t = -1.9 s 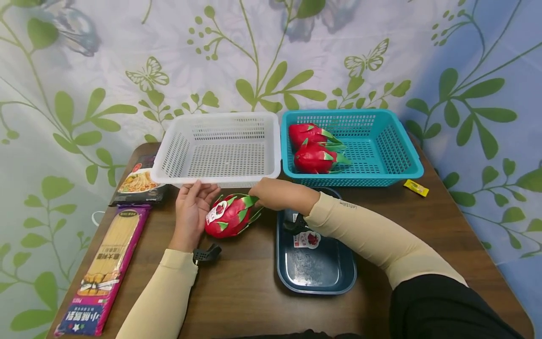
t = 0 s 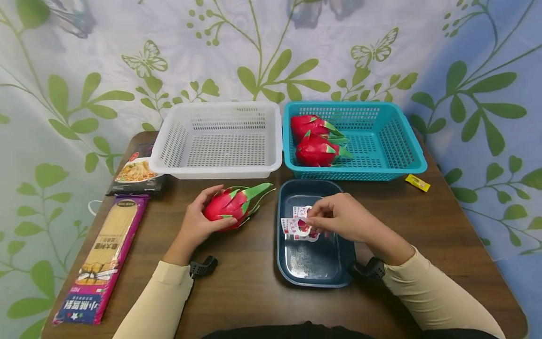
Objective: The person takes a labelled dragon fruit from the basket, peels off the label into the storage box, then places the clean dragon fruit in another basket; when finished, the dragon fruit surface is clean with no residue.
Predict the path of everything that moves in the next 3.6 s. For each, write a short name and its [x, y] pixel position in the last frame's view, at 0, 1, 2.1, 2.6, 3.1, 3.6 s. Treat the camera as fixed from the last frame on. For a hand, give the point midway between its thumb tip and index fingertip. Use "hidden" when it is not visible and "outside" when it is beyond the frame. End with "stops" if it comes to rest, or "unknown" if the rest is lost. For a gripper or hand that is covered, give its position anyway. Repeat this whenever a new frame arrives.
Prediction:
red dragon fruit with green tips: [230, 207] [231, 207] [231, 207] [224, 215] [233, 187] [331, 148]
white and red fruit label: [296, 226] [305, 254] [309, 256] stops
left hand: [231, 203] [231, 203] [232, 208] [222, 215] [229, 189] [334, 148]
right hand: [309, 226] [319, 252] [374, 173] [386, 172] stops

